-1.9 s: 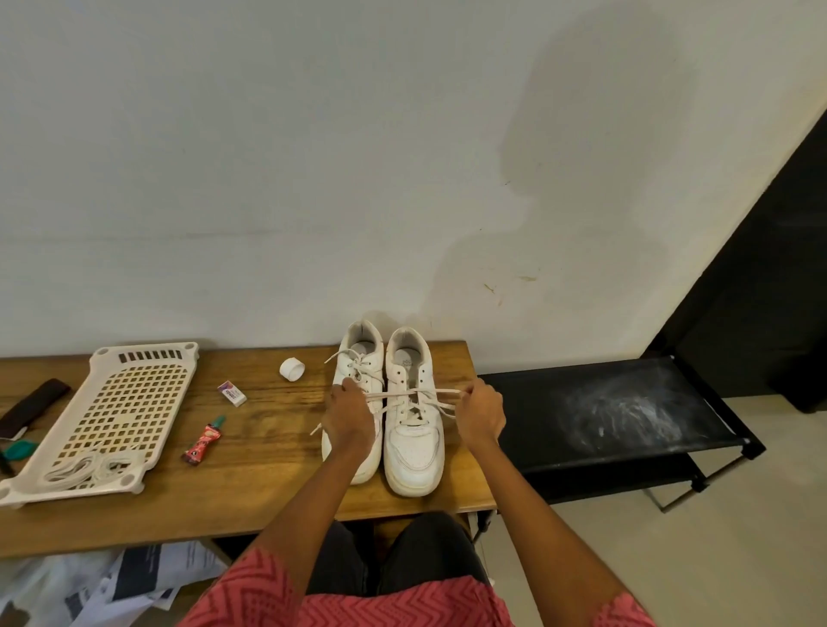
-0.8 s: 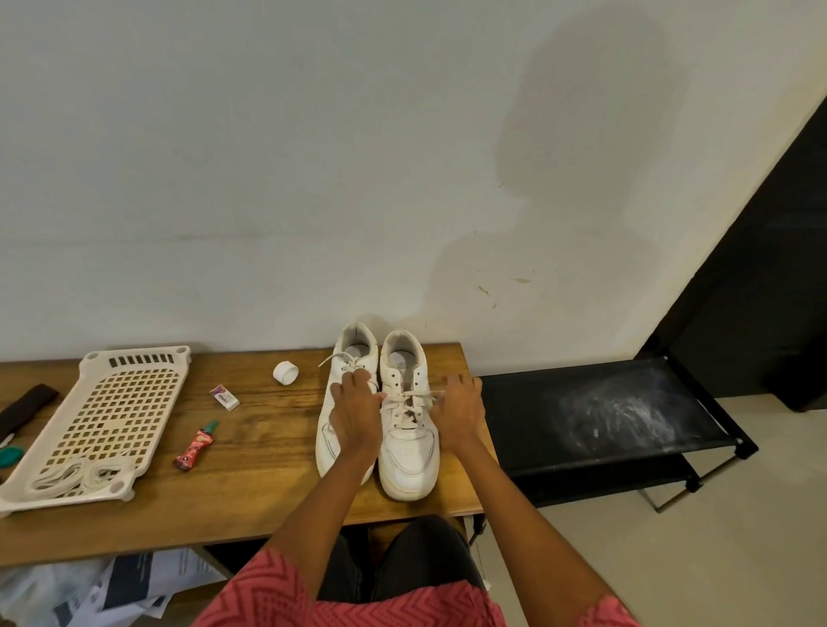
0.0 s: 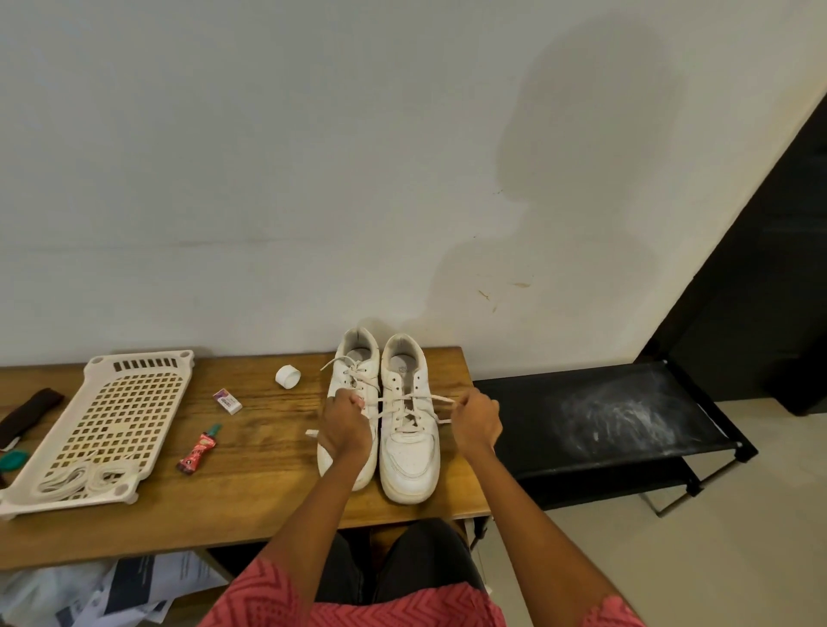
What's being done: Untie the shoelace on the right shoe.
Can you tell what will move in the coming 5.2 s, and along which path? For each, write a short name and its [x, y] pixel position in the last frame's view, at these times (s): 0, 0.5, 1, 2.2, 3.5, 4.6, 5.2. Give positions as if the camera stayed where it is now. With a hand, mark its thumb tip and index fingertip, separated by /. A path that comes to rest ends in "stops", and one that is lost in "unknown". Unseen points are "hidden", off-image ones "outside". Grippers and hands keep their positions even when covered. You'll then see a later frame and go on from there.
left hand: [356, 402]/[359, 397] [393, 394]/[393, 388] [389, 395]/[388, 397] [376, 397]/[365, 406] [410, 412]/[405, 410] [411, 403]/[411, 384] [405, 397]/[398, 378]
right hand: [459, 401]/[461, 398] [414, 394]/[414, 383] [455, 392]/[455, 395] [423, 388]/[423, 404] [430, 411]/[427, 410] [421, 404]/[424, 397] [432, 407]/[430, 395]

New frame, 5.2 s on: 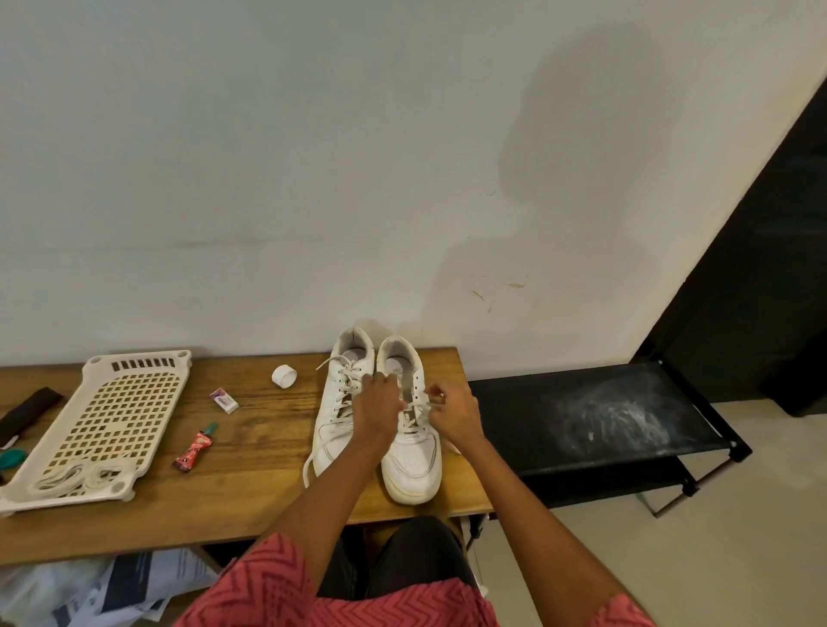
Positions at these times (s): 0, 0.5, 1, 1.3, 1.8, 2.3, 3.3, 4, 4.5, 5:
left hand: [400, 396]/[392, 378] [363, 408]/[353, 396] [400, 401]/[403, 399] [347, 400]/[343, 400] [396, 399]/[397, 399] [404, 400]/[406, 397] [382, 401]/[382, 392] [401, 401]/[402, 388] [367, 400]/[361, 389] [354, 429]/[343, 406]
right hand: [426, 406]/[425, 394] [458, 397]/[459, 397] [412, 403]/[414, 397] [471, 392]/[472, 392] [410, 400]/[409, 389] [412, 403]/[411, 402] [431, 397]/[426, 397] [412, 397]/[417, 397] [410, 402]/[411, 408] [433, 411]/[429, 407]

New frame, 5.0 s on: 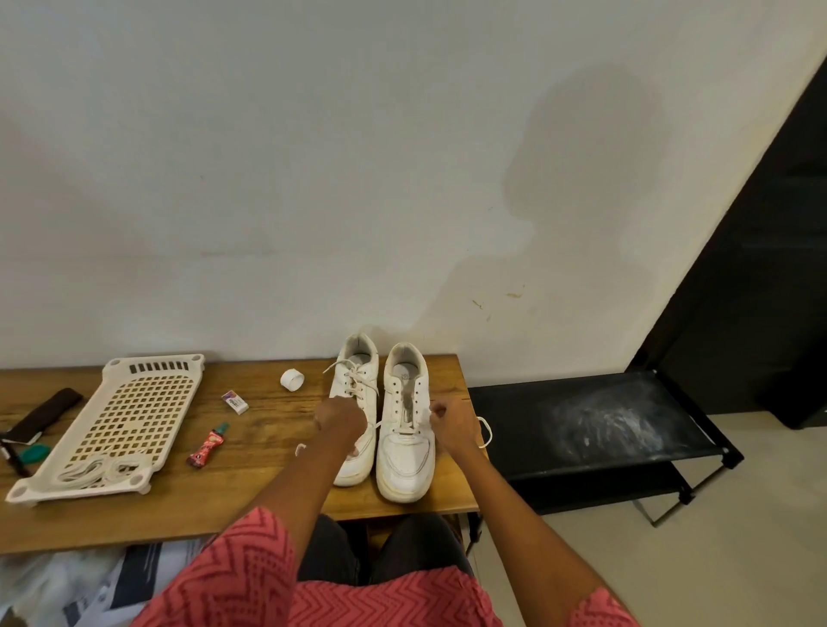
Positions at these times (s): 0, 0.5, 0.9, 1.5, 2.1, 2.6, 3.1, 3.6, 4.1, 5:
left hand: [359, 428]/[348, 406] [399, 429]/[401, 429] [403, 417]/[401, 419] [401, 416]/[402, 417] [391, 410]/[391, 412] [407, 411]/[405, 411] [387, 410]/[393, 421] [414, 408]/[398, 426] [391, 403]/[387, 421] [406, 419]/[390, 424]
right hand: [434, 412]/[430, 409] [427, 423]/[430, 423] [424, 418]/[426, 407] [422, 420]/[426, 412] [425, 422]/[430, 421] [409, 423]/[419, 427] [412, 424]/[418, 428] [408, 422]/[414, 423] [407, 417]/[408, 414] [405, 418]/[409, 423]

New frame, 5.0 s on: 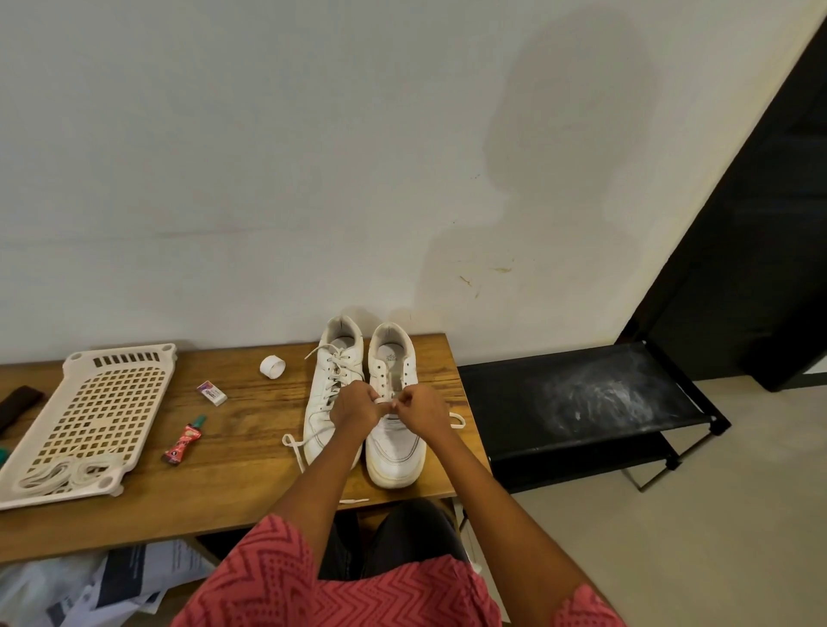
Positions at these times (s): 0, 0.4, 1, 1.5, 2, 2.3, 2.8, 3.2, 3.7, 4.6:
white shoelace: [390, 407] [394, 407] [399, 411] [386, 408] [401, 414] [387, 407] [399, 413] [382, 406] [403, 416] [403, 419]
left hand: [394, 403]/[378, 410] [391, 405]/[377, 406] [391, 403]/[379, 400] [350, 389]/[351, 393] [390, 389]/[396, 378] [340, 377]/[343, 374] [390, 394]/[392, 384] [324, 382]/[317, 375] [392, 388]/[390, 373] [390, 387]/[390, 373]
right hand: [393, 403]/[397, 408] [403, 406]/[403, 397] [415, 406]/[415, 403] [398, 412]/[404, 412] [402, 410]/[409, 408] stops

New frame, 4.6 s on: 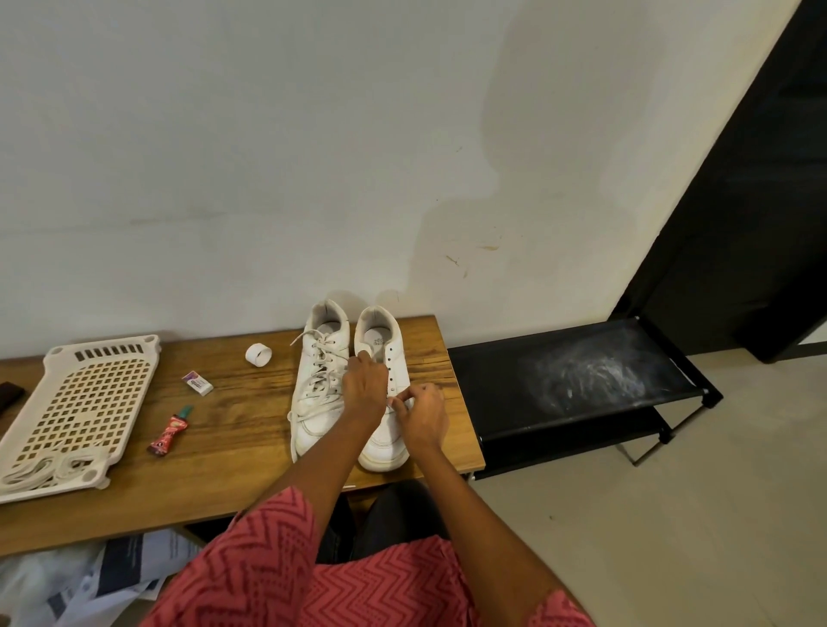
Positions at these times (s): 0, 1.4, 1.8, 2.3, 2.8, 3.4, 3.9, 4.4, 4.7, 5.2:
white shoelace: [390, 402] [362, 394] [375, 388] [384, 392] [376, 394] [377, 394] [379, 393] [374, 392] [379, 394] [386, 397]
left hand: [377, 371]/[376, 357] [279, 378]/[277, 379] [376, 364]/[359, 363] [366, 381]/[359, 383] [367, 382]/[359, 388] [368, 381]/[353, 384] [368, 381]/[356, 387] [370, 379]/[355, 388] [369, 380]/[355, 384] [386, 396]/[384, 397]
right hand: [391, 397]/[399, 396] [393, 395]/[397, 397] [387, 383]/[382, 376] [447, 385]/[439, 391] [398, 379]/[393, 376] [443, 376]/[439, 370] [408, 374]/[401, 367] [389, 378]/[384, 360] [399, 390]/[392, 370] [389, 380]/[399, 381]

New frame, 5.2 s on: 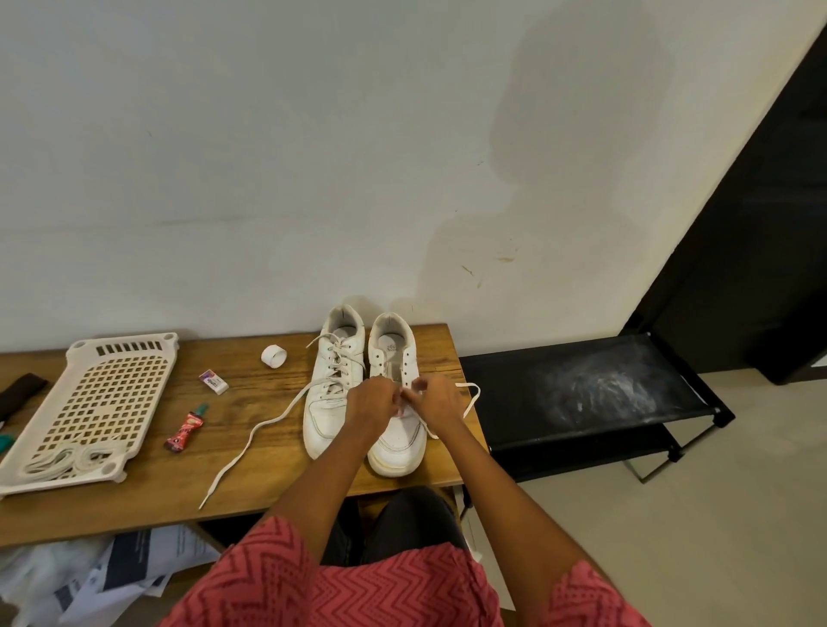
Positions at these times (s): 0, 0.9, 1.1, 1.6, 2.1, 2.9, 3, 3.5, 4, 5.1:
white shoelace: [399, 403] [399, 393] [400, 399] [376, 395] [402, 393] [402, 402] [403, 402] [379, 402] [403, 407] [393, 389]
left hand: [400, 402]/[398, 403] [401, 404]/[397, 404] [400, 403]/[400, 406] [360, 421]/[356, 418] [406, 399]/[400, 399] [404, 406]/[392, 394] [400, 399]/[392, 393] [309, 437]/[299, 437] [405, 406]/[399, 387] [394, 362]/[384, 353]
right hand: [403, 386]/[412, 387] [393, 348]/[401, 352] [406, 395]/[414, 393] [400, 389]/[414, 398] [401, 388]/[410, 396] [401, 390]/[408, 400] [402, 390]/[408, 398] stops

